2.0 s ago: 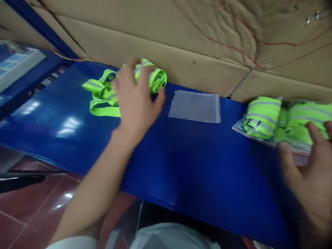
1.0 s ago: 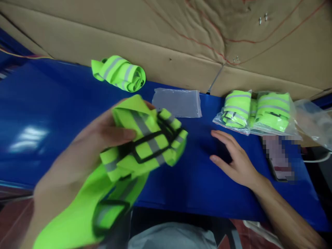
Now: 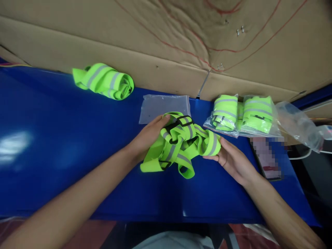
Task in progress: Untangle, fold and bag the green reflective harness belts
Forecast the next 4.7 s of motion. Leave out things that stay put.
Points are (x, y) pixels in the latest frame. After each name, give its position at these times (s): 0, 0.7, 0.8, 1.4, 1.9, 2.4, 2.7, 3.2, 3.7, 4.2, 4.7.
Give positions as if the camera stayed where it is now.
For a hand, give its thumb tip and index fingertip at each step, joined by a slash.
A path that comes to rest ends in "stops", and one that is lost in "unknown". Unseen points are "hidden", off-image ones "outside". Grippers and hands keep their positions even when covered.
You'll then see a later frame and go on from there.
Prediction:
green reflective harness belt with black buckles: (182, 144) (185, 148) (184, 152) (190, 161) (177, 145) (182, 162) (189, 168) (207, 187) (204, 183) (195, 179) (188, 176)
left hand: (173, 115)/(175, 116) (182, 152)/(187, 122) (185, 153)/(190, 130) (166, 112)/(167, 121) (134, 102)/(123, 100) (174, 140)/(181, 136) (174, 149)/(181, 159) (162, 143)/(172, 137) (194, 156)/(200, 138) (189, 160)/(200, 142) (187, 155)/(189, 153)
right hand: (219, 137)/(207, 132) (214, 148)/(211, 132) (203, 158)/(204, 135) (222, 144)/(221, 147) (225, 147)/(225, 142) (201, 200)/(196, 187) (223, 161)/(234, 142) (214, 146)/(207, 131) (206, 155)/(203, 138) (201, 162)/(204, 138) (193, 172)/(198, 139)

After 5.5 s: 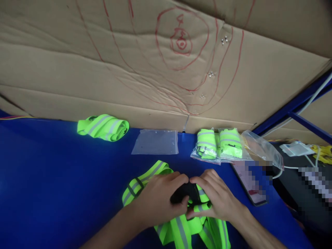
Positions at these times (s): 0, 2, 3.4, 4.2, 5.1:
green reflective harness belt with black buckles: (184, 211) (152, 169) (180, 215) (144, 180) (167, 157)
left hand: (180, 196)/(184, 190) outside/(12, 126) (196, 175)/(190, 150) (118, 138)/(129, 131) (109, 139)/(110, 128)
right hand: (187, 217)/(191, 181) (249, 144)/(256, 136) (195, 157)/(187, 154) (187, 203)/(178, 191) (226, 151)/(226, 139)

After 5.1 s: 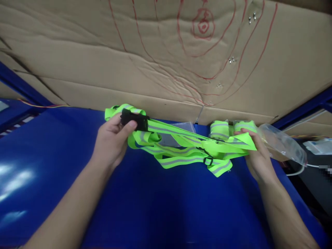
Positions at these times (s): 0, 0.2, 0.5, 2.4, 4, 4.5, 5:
green reflective harness belt with black buckles: (184, 142) (174, 148) (152, 147) (182, 162) (184, 192) (185, 195) (181, 189)
left hand: (138, 120)/(136, 112) (115, 109)/(124, 109) (95, 105)/(110, 104) outside/(127, 234) unknown
right hand: (243, 141)/(242, 130) (237, 179)/(218, 148) (203, 187)/(198, 154) (217, 125)/(221, 120) (185, 152)/(178, 153) (184, 167)/(171, 169) (183, 160)/(180, 161)

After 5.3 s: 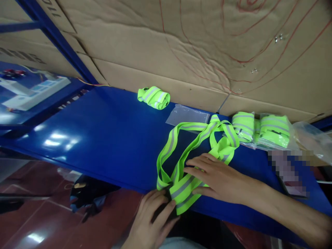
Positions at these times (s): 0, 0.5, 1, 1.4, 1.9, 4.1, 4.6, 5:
green reflective harness belt with black buckles: (195, 159) (193, 155) (199, 165) (200, 166) (199, 165) (183, 117) (175, 130) (172, 131)
left hand: (169, 212)/(173, 203) (173, 211)/(174, 201) (166, 220)/(180, 215) (172, 214)/(185, 209) (168, 193)/(176, 187) (99, 43)/(73, 40) (100, 87)/(96, 97) (115, 111)/(107, 108)
right hand: (191, 191)/(184, 172) (197, 174)/(188, 165) (177, 161)/(168, 165) (177, 146)/(174, 151) (189, 131)/(183, 132) (227, 156)/(215, 154) (238, 144)/(222, 135) (224, 142)/(216, 134)

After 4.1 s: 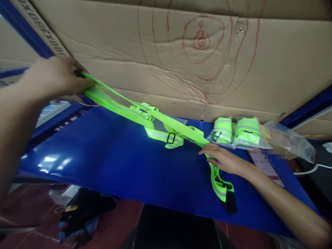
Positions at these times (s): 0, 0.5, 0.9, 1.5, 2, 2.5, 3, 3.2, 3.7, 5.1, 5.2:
green reflective harness belt with black buckles: (166, 126) (162, 138) (160, 139) (163, 140) (168, 137) (167, 142) (167, 149) (167, 152) (170, 152) (189, 148) (187, 146)
left hand: (97, 78)/(78, 77) (97, 108)/(94, 116) (110, 127)/(103, 124) (128, 140)/(134, 139) (105, 138)/(106, 140) (145, 149)/(152, 134) (157, 158)/(161, 161) (154, 161)/(158, 165) (166, 152)/(173, 149) (180, 153)/(179, 143) (179, 144)/(175, 141)
right hand: (210, 158)/(199, 157) (218, 146)/(203, 139) (205, 145)/(198, 138) (192, 143)/(185, 145) (211, 135)/(207, 137) (200, 145)/(194, 139) (186, 146)/(181, 150) (184, 148)/(182, 153) (186, 148)/(188, 154) (182, 137)/(181, 138) (180, 142)/(179, 134)

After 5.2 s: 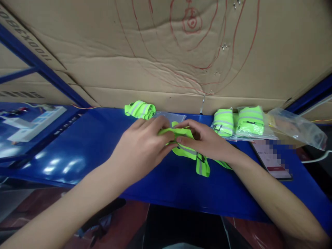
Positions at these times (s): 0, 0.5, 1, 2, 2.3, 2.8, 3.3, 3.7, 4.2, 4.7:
green reflective harness belt with black buckles: (184, 144) (178, 142) (165, 131) (136, 103) (139, 111) (138, 103) (153, 100) (154, 138) (177, 159) (177, 160)
left hand: (175, 142)/(170, 139) (162, 129)/(162, 133) (161, 126)/(154, 111) (93, 74)/(79, 30) (86, 73)/(87, 54) (90, 69)/(99, 30) unknown
right hand: (175, 140)/(174, 131) (187, 127)/(189, 138) (174, 146)/(176, 131) (175, 146)/(178, 134) (191, 133)/(188, 143) (191, 144)/(189, 140) (183, 136)/(168, 137) (195, 122)/(190, 101) (199, 125)/(191, 111) (190, 136)/(185, 127)

